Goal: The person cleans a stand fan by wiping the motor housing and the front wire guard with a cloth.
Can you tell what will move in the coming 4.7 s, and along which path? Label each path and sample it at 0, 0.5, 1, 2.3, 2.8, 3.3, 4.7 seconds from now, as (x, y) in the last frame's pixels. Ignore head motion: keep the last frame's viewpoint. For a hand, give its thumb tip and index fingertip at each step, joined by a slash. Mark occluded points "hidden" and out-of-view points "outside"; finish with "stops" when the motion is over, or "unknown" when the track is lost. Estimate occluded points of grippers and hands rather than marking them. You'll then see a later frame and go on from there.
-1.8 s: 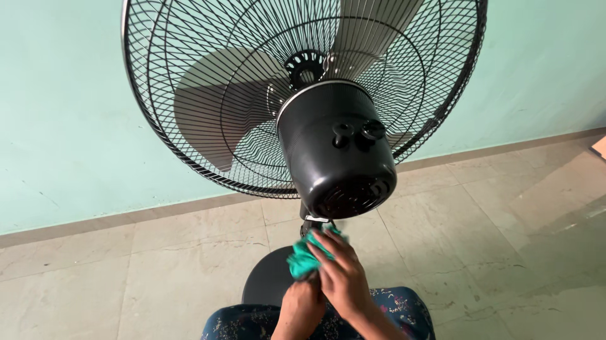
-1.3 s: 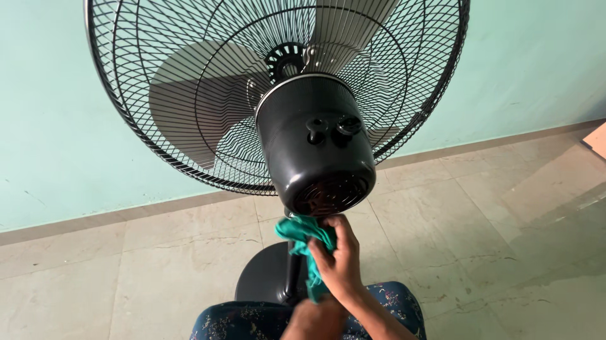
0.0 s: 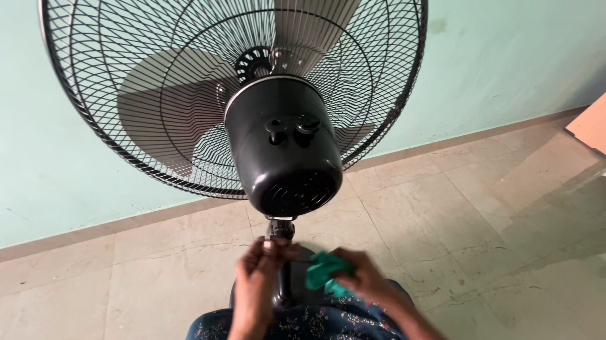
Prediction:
teal cleaning cloth: (326, 273) (417, 251) (370, 268) (399, 250) (410, 238) (364, 274) (409, 266)
black power cord with plug: (301, 262) (353, 240) (218, 268) (315, 253) (278, 228) (214, 288) (255, 254)
left hand: (273, 243)/(290, 245) (258, 265)/(250, 251) (336, 288)/(329, 258) (250, 276)/(261, 263) (162, 268)/(153, 239) (318, 274)/(326, 255) (118, 270)/(129, 253)
right hand: (332, 276)/(326, 268) (413, 246)/(408, 241) (369, 275)/(360, 258) (394, 256)/(388, 246) (410, 240)/(408, 235) (374, 276)/(364, 257) (404, 267)/(393, 251)

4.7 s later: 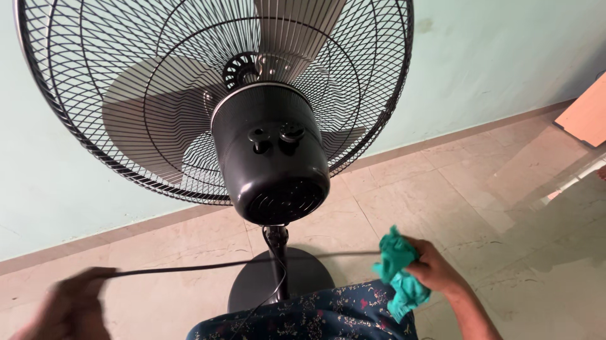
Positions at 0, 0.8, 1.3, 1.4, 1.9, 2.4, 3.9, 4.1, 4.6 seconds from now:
teal cleaning cloth: (400, 270) (382, 281) (297, 290) stops
black power cord with plug: (248, 263) (274, 283) (262, 268) (262, 265) (269, 275) (235, 230) (304, 230) (300, 234) (323, 256)
left hand: (108, 285)/(119, 267) (291, 302)/(270, 261) (295, 314)/(294, 309) (289, 317)/(289, 310) (248, 290)/(251, 261) (248, 243)/(240, 242) (303, 255)/(306, 230) (298, 263)/(302, 236) (278, 241)/(280, 230)
right hand: (400, 269)/(387, 253) (383, 265)/(368, 265) (291, 265)/(285, 252) (265, 266)/(264, 248) (275, 287)/(264, 266) (355, 277)/(331, 246) (311, 256)/(306, 237) (310, 273)/(303, 259) (385, 252)/(381, 246)

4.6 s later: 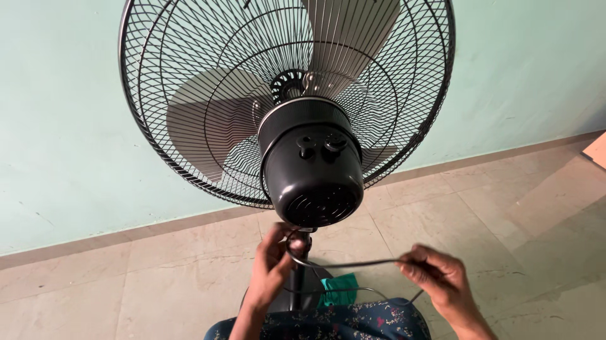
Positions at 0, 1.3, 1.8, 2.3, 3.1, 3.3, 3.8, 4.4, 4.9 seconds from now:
black power cord with plug: (346, 264) (291, 133) (304, 129) (308, 131) (310, 133) (305, 133) (325, 272) (318, 237) (313, 202)
left hand: (306, 244)/(307, 235) (256, 170)/(252, 158) (263, 150)/(265, 147) (256, 187)/(256, 171) (335, 263)/(341, 245) (322, 257)/(326, 243) (312, 260)/(309, 253) (267, 216)/(274, 218) (256, 205)/(255, 199)
right hand: (407, 269)/(403, 262) (324, 127)/(317, 117) (346, 133)/(339, 124) (361, 172)/(359, 157) (328, 259)/(326, 250) (327, 267)/(323, 261) (360, 294)/(357, 295) (368, 260)/(363, 234) (384, 208)/(380, 195)

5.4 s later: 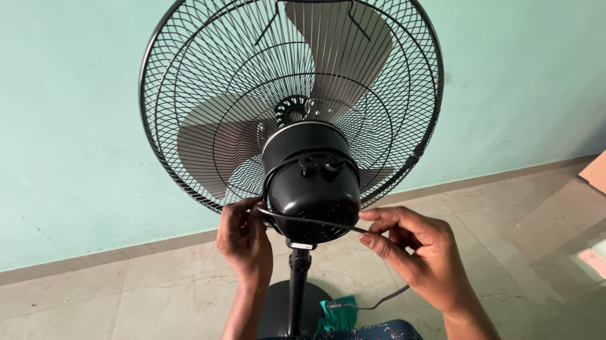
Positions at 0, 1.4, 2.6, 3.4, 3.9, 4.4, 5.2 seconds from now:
black power cord with plug: (312, 221) (313, 157) (309, 161) (311, 160) stops
left hand: (256, 208)/(257, 201) (275, 192)/(270, 169) (271, 230)/(274, 224) (320, 298)/(328, 292) (290, 277)/(288, 278) (282, 266)/(280, 258) (283, 239)/(280, 244)
right hand: (365, 239)/(366, 215) (365, 178)/(359, 167) (338, 240)/(332, 235) (328, 253)/(322, 249) (345, 230)/(340, 226) (331, 235)/(334, 222) (353, 237)/(342, 223)

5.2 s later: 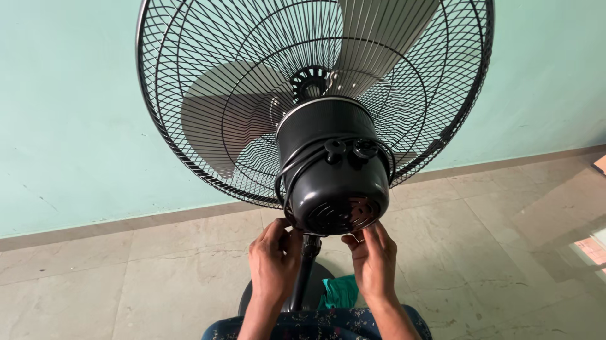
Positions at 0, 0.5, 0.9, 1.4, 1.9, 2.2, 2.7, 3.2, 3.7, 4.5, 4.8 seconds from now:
black power cord with plug: (331, 139) (330, 140) (328, 139) (324, 142) (283, 171) (355, 129) (362, 130) (345, 135) (334, 133) (373, 145) (376, 149)
left hand: (294, 226)/(290, 230) (297, 225)/(292, 225) (289, 218)/(288, 216) (248, 201)/(248, 205) (240, 132)/(252, 109) (319, 131)/(345, 120) (330, 127)/(345, 114) (294, 168)/(294, 149) (290, 155)/(290, 144) (363, 123)/(368, 124) (366, 119)/(379, 126)
right hand: (369, 227)/(357, 211) (356, 216)/(349, 215) (359, 212)/(355, 210) (383, 218)/(391, 196) (393, 202)/(399, 178) (403, 165)/(416, 137) (379, 137)/(383, 115) (380, 141)/(377, 125) (382, 125)/(373, 116) (386, 163)/(413, 101) (378, 174)/(401, 134)

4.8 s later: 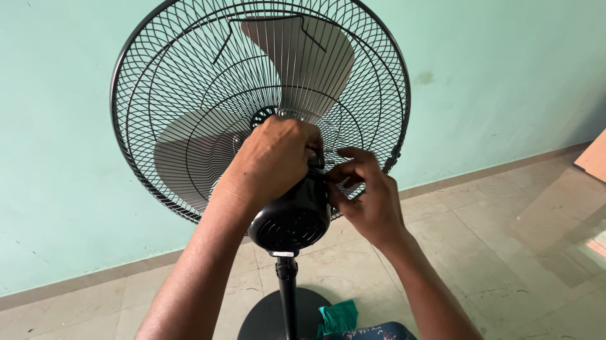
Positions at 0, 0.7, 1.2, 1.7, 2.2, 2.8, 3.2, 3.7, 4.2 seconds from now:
black power cord with plug: (318, 168) (322, 172) (330, 183) (330, 185) (333, 191) (328, 174) (317, 172) stops
left hand: (302, 144)/(317, 149) (321, 168)/(312, 166) (315, 173)/(310, 172) (318, 182)/(302, 183) (312, 184)/(306, 175) (324, 168)/(320, 164) (313, 170)/(321, 164) (311, 174)/(320, 162) (316, 176)/(319, 166)
right hand: (328, 189)/(338, 153) (333, 188)/(332, 177) (337, 181)/(336, 162) (334, 181)/(338, 169) (335, 181)/(340, 172) (342, 180)/(332, 164) (327, 186)/(322, 177) (327, 185)/(325, 177) (331, 184)/(328, 175)

